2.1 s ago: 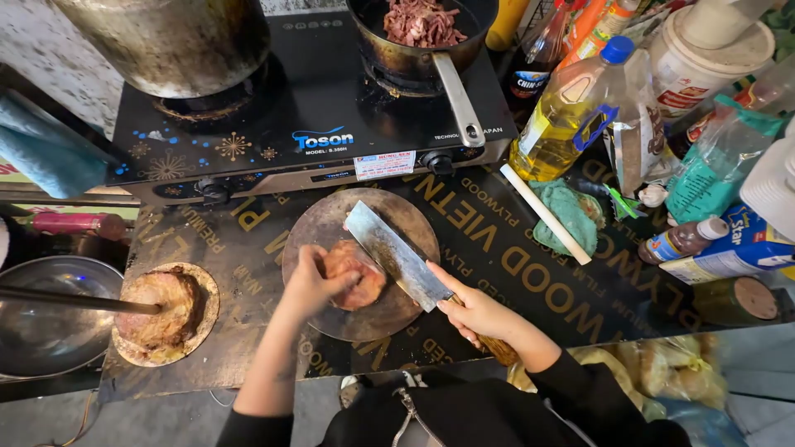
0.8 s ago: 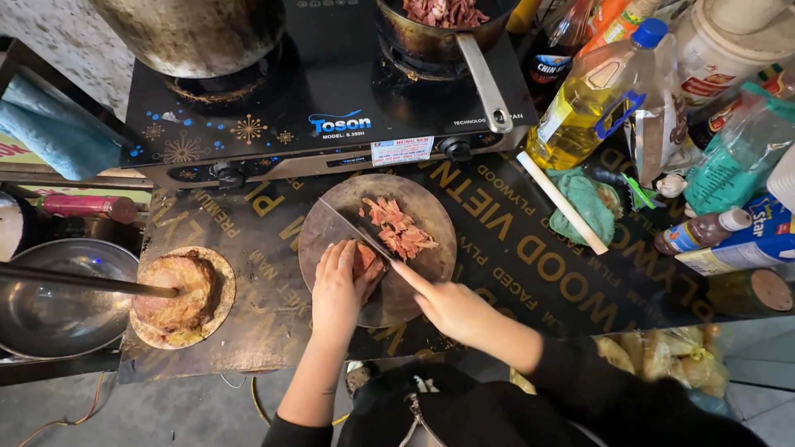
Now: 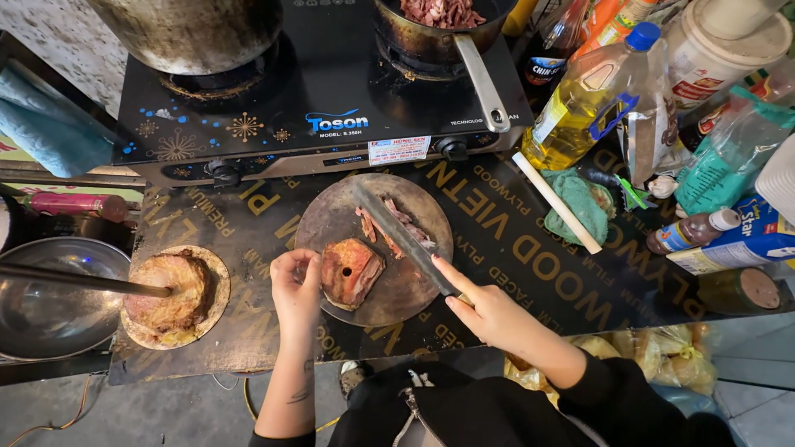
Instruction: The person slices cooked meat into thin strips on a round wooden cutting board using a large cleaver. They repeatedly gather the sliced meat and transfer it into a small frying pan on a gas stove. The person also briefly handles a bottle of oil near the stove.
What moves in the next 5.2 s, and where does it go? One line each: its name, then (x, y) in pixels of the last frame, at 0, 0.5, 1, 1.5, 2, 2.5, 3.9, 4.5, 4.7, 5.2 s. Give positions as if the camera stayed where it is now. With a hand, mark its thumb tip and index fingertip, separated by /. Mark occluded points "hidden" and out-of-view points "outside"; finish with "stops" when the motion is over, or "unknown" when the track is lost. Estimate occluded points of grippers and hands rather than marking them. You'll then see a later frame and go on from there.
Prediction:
large steel cleaver with wooden handle: (407, 243) (408, 244) (392, 255) (346, 231) (344, 228) (347, 228) (370, 256) (347, 233) (368, 249) (375, 254)
left hand: (317, 259)/(314, 260) (326, 268)/(316, 268) (360, 265)/(345, 247) (363, 274)/(350, 248) (364, 271)/(352, 247) (362, 269)/(351, 246) (360, 270)/(345, 251) (360, 273)/(346, 246) (359, 273)/(348, 248) (362, 273)/(351, 251)
right hand: (456, 301)/(438, 263) (459, 307)/(441, 268) (453, 322)/(432, 278) (406, 293)/(377, 253) (402, 285)/(376, 245) (405, 281)/(380, 247) (437, 319)/(407, 278) (406, 299)/(378, 253) (425, 312)/(400, 269) (426, 310)/(401, 270)

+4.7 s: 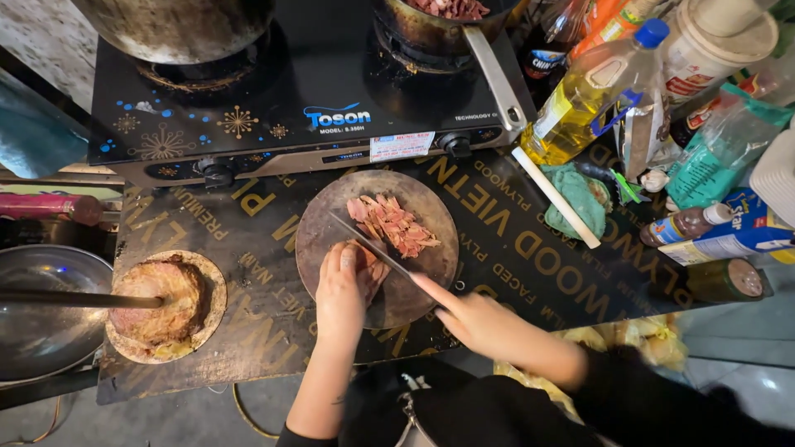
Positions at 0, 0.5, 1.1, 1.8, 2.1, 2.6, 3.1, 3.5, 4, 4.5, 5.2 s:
large steel cleaver with wooden handle: (381, 253) (388, 257) (400, 261) (389, 264) (346, 231) (341, 228) (351, 235) (390, 252) (338, 234) (334, 227) (364, 250)
left hand: (365, 275)/(354, 250) (369, 275)/(358, 253) (369, 274)/(355, 254) (359, 271)/(355, 247) (368, 274)/(356, 249) (370, 272)/(356, 248) (370, 274)/(358, 253) (367, 281)/(353, 257) (362, 281)/(352, 255) (363, 274)/(354, 254) (378, 289)/(352, 251)
right hand: (444, 317)/(415, 273) (442, 314)/(415, 274) (467, 318)/(437, 277) (455, 330)/(428, 284) (410, 293)/(384, 254) (400, 282)/(382, 255) (405, 292)/(378, 250) (462, 318)/(430, 278) (401, 296)/(370, 254) (396, 285)/(366, 246) (416, 315)/(392, 270)

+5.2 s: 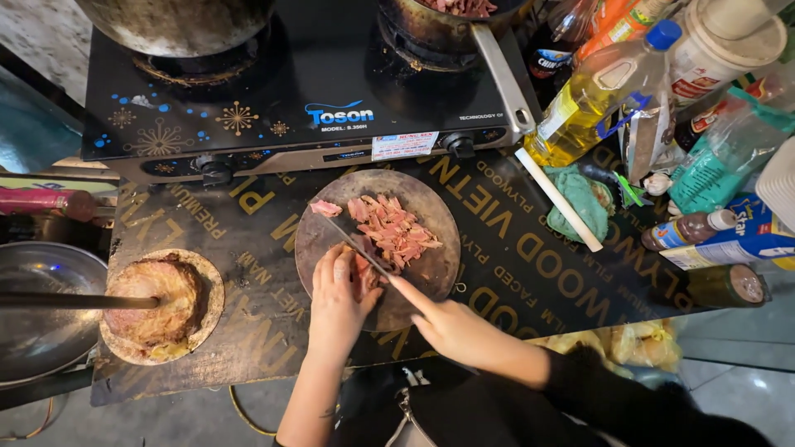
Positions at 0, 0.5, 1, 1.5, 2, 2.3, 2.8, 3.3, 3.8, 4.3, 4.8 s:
large steel cleaver with wooden handle: (363, 252) (356, 241) (400, 236) (469, 230) (436, 291) (458, 240) (624, 21) (611, 159) (624, 179) (640, 203) (661, 223)
pile of thin meat strips: (393, 228) (393, 228) (393, 228) (393, 228) (400, 226) (412, 156) outside stops
small bunch of meat scraps: hidden hidden hidden hidden hidden hidden (453, 252) (453, 252) (468, 257) (514, 190) (595, 74)
single pink meat slice: hidden hidden hidden hidden (459, 253) (459, 253) (459, 253) (459, 253) (459, 253) (457, 256) (513, 79)
left hand: (376, 291)/(351, 253) (371, 287)/(353, 258) (363, 293)/(344, 255) (366, 248)/(318, 202) (424, 220)/(395, 197) (426, 145)/(409, 108) outside (402, 165)/(390, 147) (400, 266)/(404, 257) (461, 266)/(452, 251) (496, 80)/(487, 80)
right hand: (415, 319)/(391, 273) (415, 304)/(390, 263) (456, 290)/(430, 249) (504, 294)/(497, 243) (446, 321)/(445, 273) (468, 280)/(469, 223) (607, 128)/(648, 53) (606, 252)/(647, 199) (611, 274)/(657, 222) (623, 296)/(670, 249) (642, 310)/(693, 264)

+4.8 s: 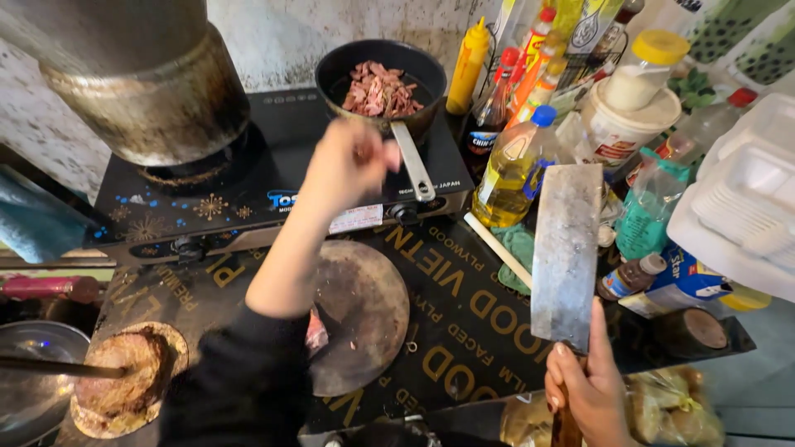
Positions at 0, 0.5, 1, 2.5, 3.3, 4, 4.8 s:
large steel cleaver with wooden handle: (565, 263) (502, 264) (385, 305) (340, 314) (326, 295) (310, 284) (324, 299)
small chunk of cooked meat: (313, 332) (313, 332) (327, 325) (330, 312) (326, 315) stops
left hand: (385, 158)/(373, 158) (325, 234)/(306, 202) (323, 350)/(333, 295) (343, 325)/(328, 301) (343, 321)/(323, 301) (340, 329)/(325, 304) (342, 329)/(324, 306)
right hand: (561, 348)/(602, 300) (517, 351)/(540, 291) (427, 372)/(414, 322) (402, 376)/(368, 338) (380, 347)/(355, 311) (356, 337)/(336, 300) (376, 353)/(351, 314)

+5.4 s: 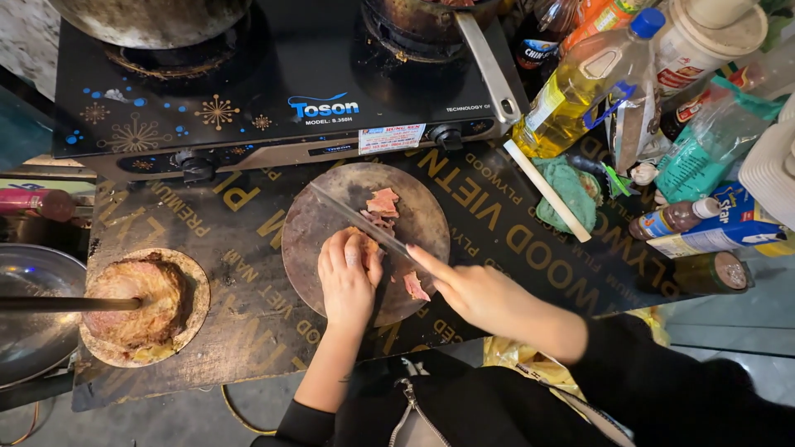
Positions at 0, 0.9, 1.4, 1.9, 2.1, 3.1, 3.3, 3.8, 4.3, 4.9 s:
large steel cleaver with wooden handle: (370, 228) (327, 202) (379, 238) (350, 232) (354, 236) (315, 223) (360, 248) (339, 214) (390, 260) (382, 261)
left hand: (375, 253)/(358, 238) (370, 254)/(359, 241) (370, 256)/(356, 245) (367, 256)/(356, 247) (368, 256)/(358, 249) (364, 262)/(352, 257) (364, 261)/(353, 257) (368, 268)/(354, 255) (363, 272)/(355, 257) (359, 271)/(357, 260)
right hand: (443, 284)/(409, 245) (383, 259)/(356, 218) (461, 295)/(424, 258) (420, 280)/(388, 244) (427, 291)/(393, 252) (389, 277)/(353, 242) (436, 299)/(397, 263) (405, 262)/(372, 225) (473, 299)/(432, 268) (465, 307)/(425, 275)

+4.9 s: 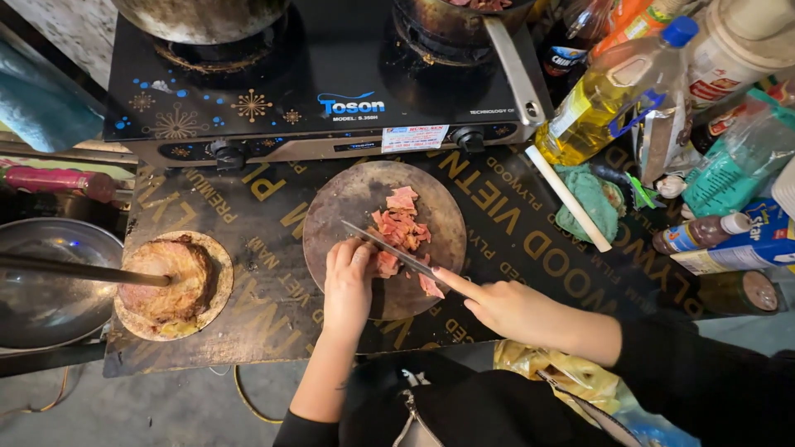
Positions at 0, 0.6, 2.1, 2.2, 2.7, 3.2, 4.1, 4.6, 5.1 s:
large steel cleaver with wooden handle: (396, 253) (364, 225) (354, 222) (377, 236) (383, 254) (381, 244) (394, 253) (376, 234) (427, 214)
small chunk of cooked meat: (383, 261) (380, 262) (374, 258) (373, 257) (375, 260) (374, 259) (373, 259) (371, 256) (351, 228)
left hand: (374, 263)/(372, 253) (375, 269)/(373, 257) (366, 264)/(363, 253) (364, 266)/(364, 253) (359, 268)/(364, 250) (356, 267)/(362, 253) (362, 263)/(362, 255) (364, 265)/(364, 252) (356, 239)/(343, 234)
right hand: (476, 303)/(438, 269) (423, 264)/(396, 228) (412, 275)/(385, 236) (440, 294)/(415, 252) (460, 313)/(424, 272) (457, 305)/(424, 261) (456, 311)/(428, 266) (430, 288)/(409, 247) (480, 282)/(469, 233)

